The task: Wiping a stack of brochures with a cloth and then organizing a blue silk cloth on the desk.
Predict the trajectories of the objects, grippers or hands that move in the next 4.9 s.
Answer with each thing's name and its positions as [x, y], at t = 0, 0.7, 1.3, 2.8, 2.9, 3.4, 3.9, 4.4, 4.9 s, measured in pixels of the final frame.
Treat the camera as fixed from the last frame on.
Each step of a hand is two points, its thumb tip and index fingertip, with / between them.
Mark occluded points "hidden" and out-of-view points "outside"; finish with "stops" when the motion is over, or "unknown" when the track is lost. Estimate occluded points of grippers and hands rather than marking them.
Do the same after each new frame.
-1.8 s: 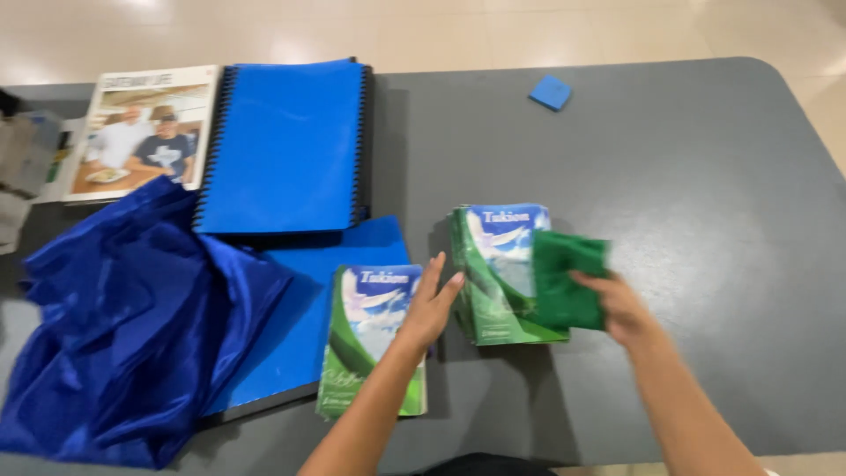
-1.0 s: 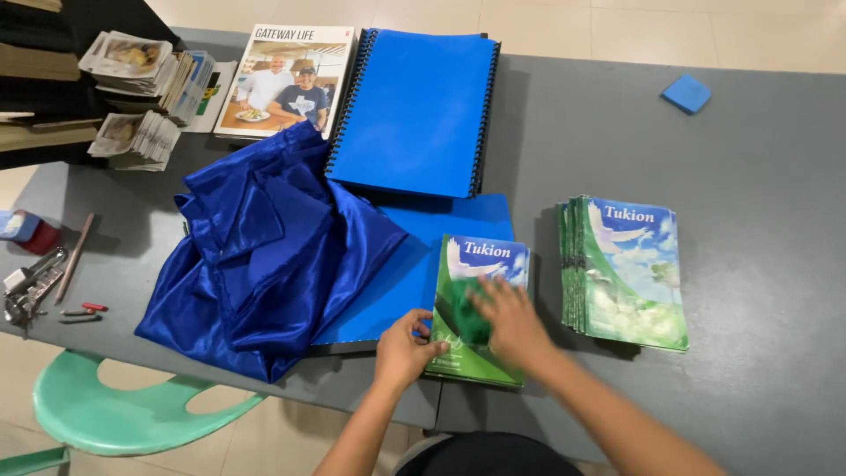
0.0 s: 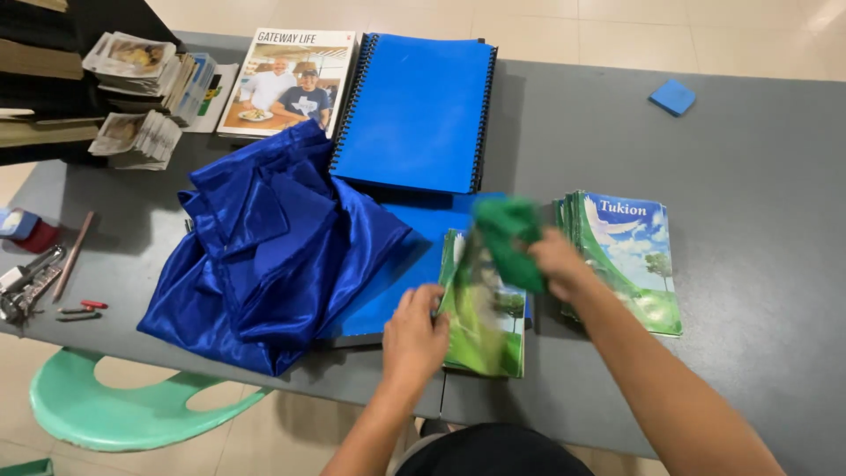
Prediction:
green cloth: [509, 241] [466, 298] [480, 344] [683, 291] [669, 291] [656, 286] [588, 305] [467, 291] [459, 361]
Tukion brochure: [476, 301] [468, 297] [470, 294] [616, 255] [613, 257] [622, 257] [637, 260] stops
left hand: [444, 315]/[438, 292] [465, 361]/[469, 340] [462, 369]/[463, 358] [578, 271]/[555, 237] [581, 252]/[554, 237] [590, 251]/[556, 240] [440, 318]/[428, 305] [446, 342]/[431, 321] [435, 334]/[428, 321]
right hand: [521, 251]/[515, 239] [496, 311]/[467, 277] [518, 356]/[485, 325] [693, 281]/[677, 273] [680, 281]/[664, 273] [668, 273]/[653, 269] [606, 334]/[594, 272] [502, 309]/[479, 262] [497, 389]/[462, 341]

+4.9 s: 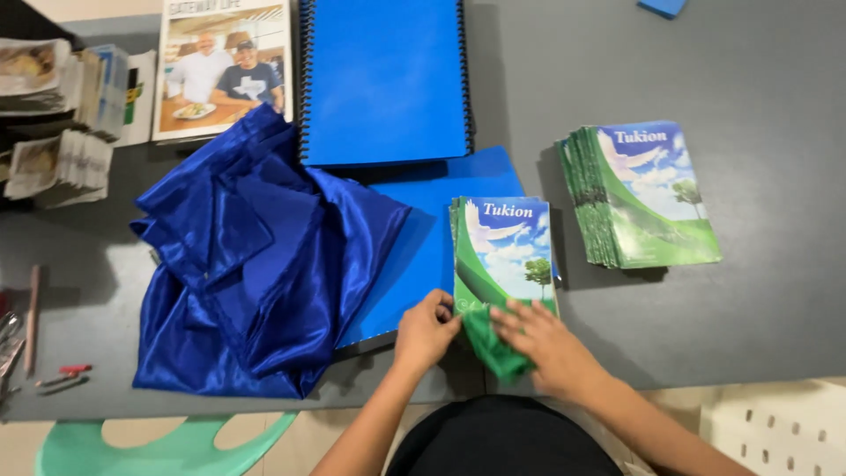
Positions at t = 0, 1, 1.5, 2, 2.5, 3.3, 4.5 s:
green cloth: [494, 341] [492, 241] [492, 251] [574, 283] [768, 189] [676, 224] [489, 226]
Tukion brochure: [506, 267] [477, 270] [478, 273] [502, 261] [707, 162] [665, 187] [673, 184]
left hand: [462, 319]/[451, 306] [496, 353]/[501, 326] [516, 352]/[492, 302] [465, 309]/[472, 295] [641, 231]/[620, 165] [629, 210]/[573, 182] [481, 324]/[457, 312]
right hand: [539, 359]/[493, 320] [525, 261]/[501, 230] [524, 272]/[498, 250] [596, 298]/[569, 285] [783, 178]/[758, 152] [683, 208]/[665, 208] [507, 253]/[488, 219]

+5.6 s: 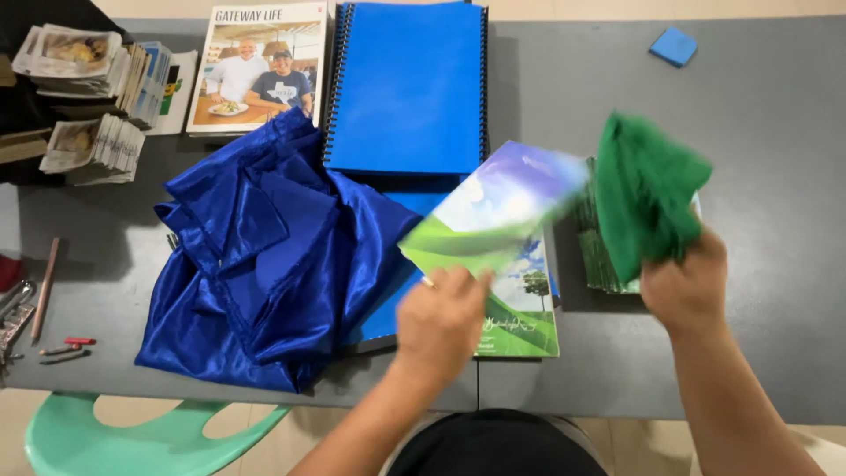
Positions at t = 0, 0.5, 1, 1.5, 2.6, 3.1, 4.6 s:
green cloth: [645, 192] [516, 247] [492, 314] [679, 241] [703, 263] [569, 308] [536, 190]
Tukion brochure: [492, 219] [492, 273] [499, 272] [530, 234] [646, 219] [667, 225] [667, 225]
Tukion brochure: [518, 301] [518, 301] [518, 301] [518, 301] [518, 301] [518, 301] [490, 268]
left hand: [476, 301]/[489, 273] [484, 346]/[493, 323] [483, 352]/[487, 346] [485, 275]/[494, 254] [608, 266]/[590, 227] [474, 339]/[449, 326] [461, 278]/[462, 279]
right hand: [639, 230]/[636, 186] [536, 266]/[519, 248] [527, 329]/[494, 302] [690, 240]/[678, 215] [710, 250]/[696, 246] [600, 330]/[583, 303] [552, 218]/[546, 190]

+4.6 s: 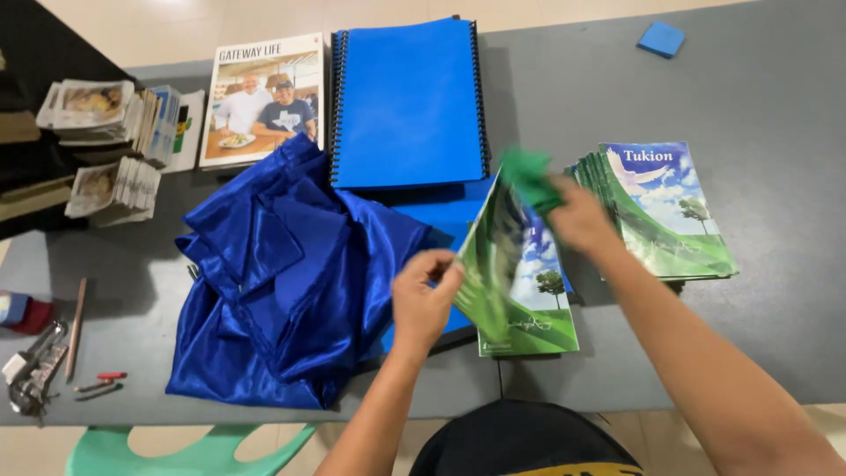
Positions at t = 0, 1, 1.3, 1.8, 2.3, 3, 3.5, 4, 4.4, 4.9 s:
green cloth: [531, 181] [496, 251] [514, 325] [573, 303] [783, 180] [719, 214] [680, 193] [669, 201] [792, 177] [540, 332]
Tukion brochure: [492, 258] [497, 275] [510, 268] [525, 259] [708, 153] [650, 207] [636, 210] [637, 209] [661, 205] [661, 205]
left hand: [465, 271]/[466, 272] [504, 345]/[508, 327] [506, 352]/[491, 306] [478, 310]/[488, 282] [654, 213]/[637, 181] [600, 207]/[571, 188] [597, 173]/[567, 168] [599, 173]/[576, 160] [534, 224]/[517, 207] [507, 333]/[477, 308]
right hand: [549, 207]/[541, 181] [521, 273]/[506, 245] [549, 334]/[520, 324] [585, 320]/[562, 291] [797, 174]/[777, 157] [729, 204]/[704, 194] [694, 183]/[670, 177] [685, 185]/[666, 169] [817, 164]/[779, 145] [576, 343]/[542, 323]

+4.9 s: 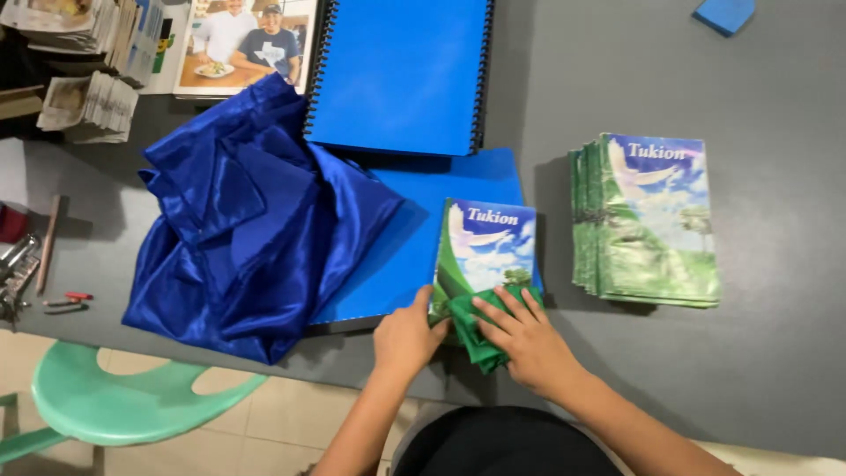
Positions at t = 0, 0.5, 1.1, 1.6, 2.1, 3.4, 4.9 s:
green cloth: [482, 328] [466, 287] [492, 228] [523, 246] [496, 217] [565, 312] [539, 344]
Tukion brochure: [485, 268] [485, 268] [474, 264] [451, 259] [453, 265] [482, 240] [671, 200]
left hand: [450, 323]/[427, 291] [436, 326]/[427, 290] [435, 296]/[431, 279] [450, 331]/[464, 303] [457, 344]/[447, 303] [431, 271]/[433, 238] [625, 221]/[602, 175]
right hand: [518, 346]/[486, 319] [489, 303]/[459, 261] [506, 255]/[495, 223] [533, 291]/[529, 250] [516, 247]/[502, 219] [561, 338]/[567, 315] [718, 224]/[712, 204]

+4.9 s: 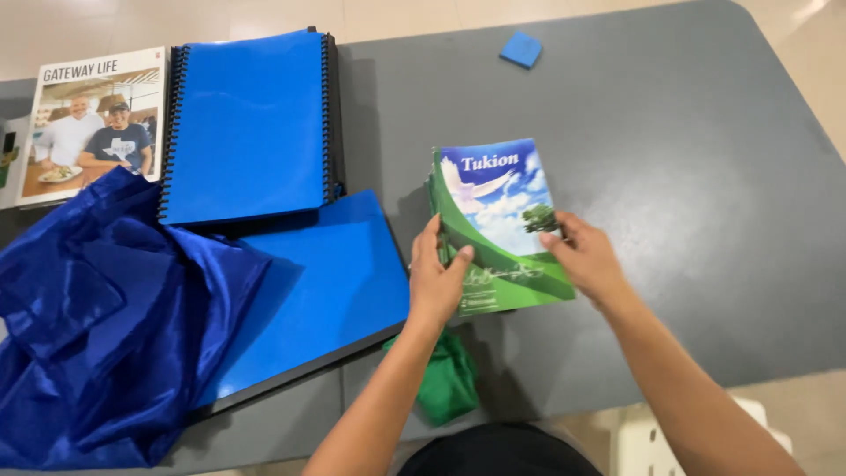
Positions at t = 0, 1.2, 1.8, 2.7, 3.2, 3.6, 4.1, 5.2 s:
Tukion brochure: [502, 225] [519, 275] [517, 301] [518, 326] [612, 216] [661, 232] [691, 239] hidden
stack of Tukion brochures: [498, 229] [516, 260] [518, 253] [513, 279] [610, 216] [659, 232] [683, 239] hidden
blue silk cloth: [112, 321] [112, 321] [112, 321] [112, 321] [112, 321] [112, 321] [112, 321] [237, 308]
left hand: [468, 250]/[441, 215] [486, 281]/[462, 228] [481, 283]/[452, 202] [485, 286]/[471, 218] [590, 234]/[548, 201] [641, 241]/[597, 213] [594, 231]/[564, 208] [97, 349]/[94, 345]
right hand: [543, 238]/[540, 221] [535, 287]/[533, 259] [553, 266]/[539, 248] [548, 280]/[526, 274] [624, 271]/[631, 251] [668, 284]/[673, 282] [771, 260]/[837, 240] [271, 282]/[283, 267]

